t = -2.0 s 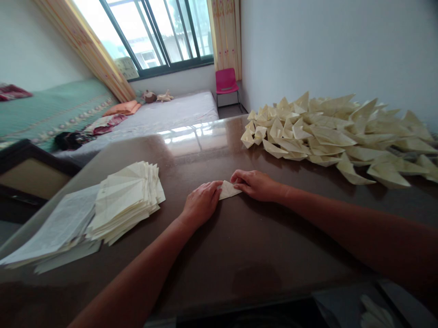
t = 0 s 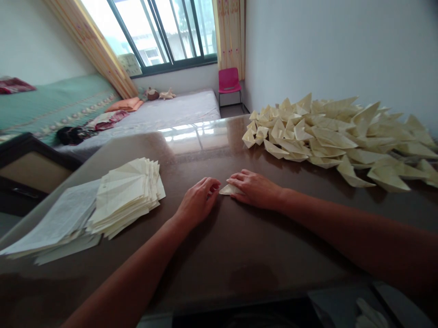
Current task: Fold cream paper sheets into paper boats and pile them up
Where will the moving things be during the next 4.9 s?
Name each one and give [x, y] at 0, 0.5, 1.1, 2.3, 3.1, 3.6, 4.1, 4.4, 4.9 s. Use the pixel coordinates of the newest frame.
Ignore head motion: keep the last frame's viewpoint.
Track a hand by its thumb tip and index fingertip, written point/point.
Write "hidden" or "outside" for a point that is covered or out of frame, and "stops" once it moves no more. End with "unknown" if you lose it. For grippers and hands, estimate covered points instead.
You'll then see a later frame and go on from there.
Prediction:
left hand: [217, 192]/[220, 188] [225, 192]/[224, 185] [226, 191]/[224, 187] [229, 195]/[228, 191] [227, 191]/[226, 188] [230, 192]/[226, 187] [227, 191]/[224, 182] [222, 192]/[221, 185] [220, 198]/[223, 196]
right hand: [232, 196]/[228, 185] [227, 195]/[225, 185] [228, 194]/[220, 186] [233, 204]/[216, 183] [230, 196]/[218, 175] [232, 193]/[219, 177] [231, 191]/[220, 180] [232, 190]/[225, 183] [235, 193]/[230, 194]

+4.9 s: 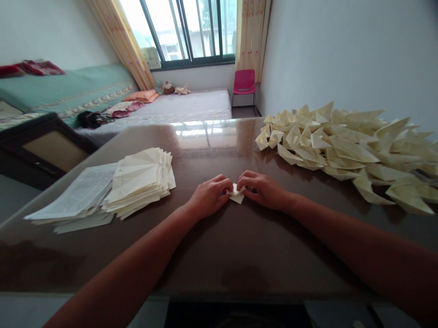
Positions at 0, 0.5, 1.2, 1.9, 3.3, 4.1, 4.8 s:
cream paper boat: [237, 194] [236, 192] [236, 190] [235, 191] [236, 195] [233, 180] [232, 168]
left hand: [229, 194]/[232, 193] [231, 199]/[230, 202] [232, 205]/[234, 202] [231, 202]/[233, 204] [233, 192]/[232, 191] [224, 180]/[225, 182] [215, 167]/[210, 171]
right hand: [245, 192]/[239, 192] [249, 196]/[240, 198] [246, 207]/[237, 198] [244, 199]/[236, 191] [239, 191]/[235, 186] [243, 174]/[243, 175] [252, 162]/[252, 162]

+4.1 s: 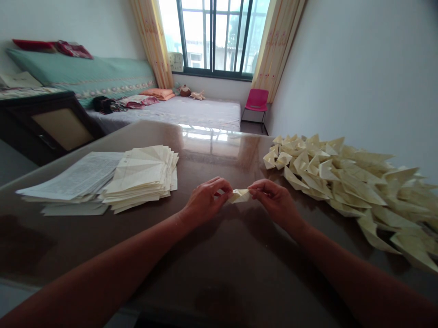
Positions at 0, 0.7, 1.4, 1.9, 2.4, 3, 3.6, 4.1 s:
cream paper boat: [240, 195] [240, 183] [241, 190] [241, 189] [235, 209] [239, 203] [241, 210] [239, 202]
left hand: [231, 193]/[231, 195] [225, 179]/[218, 181] [229, 184]/[224, 186] [229, 184]/[224, 185] [233, 208]/[227, 208] [237, 210]/[236, 206] [236, 216]/[231, 218] [235, 205]/[228, 210]
right hand: [251, 191]/[250, 192] [262, 180]/[261, 180] [246, 202]/[251, 198] [248, 199]/[255, 200] [238, 218]/[239, 214] [244, 199]/[249, 206] [244, 218]/[244, 216] [246, 209]/[246, 209]

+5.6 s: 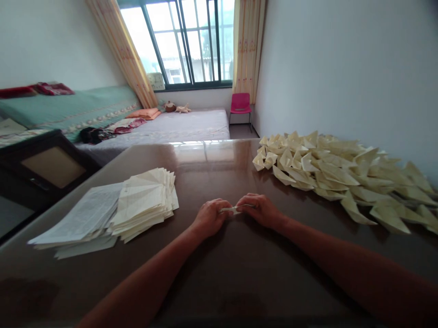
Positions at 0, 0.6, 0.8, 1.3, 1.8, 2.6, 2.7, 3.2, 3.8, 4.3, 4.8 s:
cream paper boat: [234, 210] [231, 201] [231, 200] [231, 206] [230, 206] [246, 199] [266, 172] hidden hidden hidden hidden
cream paper sheet: [140, 196] [140, 196] [140, 196] [140, 196] [140, 196] [140, 196] [140, 196] [140, 196] [143, 193] [176, 184] [231, 187]
left hand: [231, 212]/[232, 214] [218, 209]/[220, 201] [217, 205]/[218, 204] [224, 208]/[224, 213] [223, 208]/[225, 214] [225, 207]/[233, 203] [222, 204]/[232, 196] [183, 214]/[195, 211] [144, 212]/[146, 196] [170, 199]/[177, 194] [224, 207]/[226, 195]
right hand: [238, 209]/[237, 210] [242, 211]/[242, 191] [247, 204]/[246, 198] [242, 206]/[243, 208] [231, 205]/[231, 206] [261, 197]/[258, 199] [282, 175]/[279, 177] [260, 177]/[258, 180] [250, 205]/[248, 208] [251, 198]/[246, 193] [241, 193]/[244, 200]

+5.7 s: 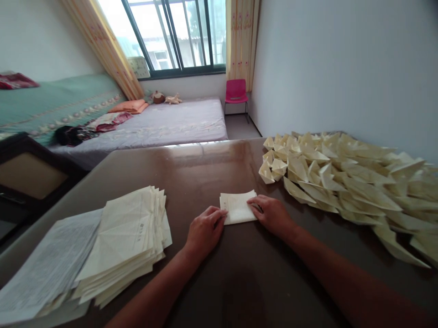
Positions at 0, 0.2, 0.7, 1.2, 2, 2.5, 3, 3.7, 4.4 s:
cream paper sheet: [239, 207] [238, 207] [238, 206] [238, 205] [236, 207] [233, 211] [238, 220] [232, 212] [231, 212]
left hand: [224, 218]/[229, 215] [224, 218]/[228, 216] [242, 240]/[248, 220] [239, 242]/[247, 223] [225, 224]/[231, 219] [226, 222]/[230, 217] [225, 226]/[231, 224] [217, 228]/[226, 226] [236, 240]/[238, 220]
right hand: [252, 206]/[247, 204] [251, 207]/[247, 204] [251, 206]/[247, 204] [247, 222]/[241, 222] [248, 228]/[246, 221] [241, 221]/[241, 223] [253, 227]/[245, 226] [245, 206]/[251, 211] [243, 206]/[249, 209]

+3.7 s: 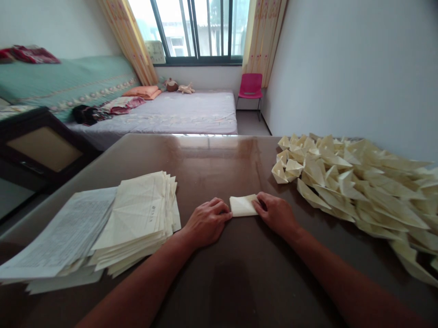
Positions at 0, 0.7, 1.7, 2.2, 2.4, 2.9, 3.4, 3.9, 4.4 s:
left hand: [226, 220]/[234, 219] [244, 234]/[248, 215] [242, 232]/[247, 215] [238, 227]/[243, 218] [237, 225]/[240, 217] [236, 220]/[235, 206] [232, 214]/[235, 201] [238, 217]/[246, 211] [235, 214]/[241, 208]
right hand: [255, 202]/[260, 207] [253, 202]/[258, 205] [252, 208]/[245, 201] [245, 242]/[251, 212] [248, 239]/[253, 213] [253, 211]/[257, 210] [251, 212]/[256, 212] [250, 212]/[252, 213] [254, 205]/[242, 204]

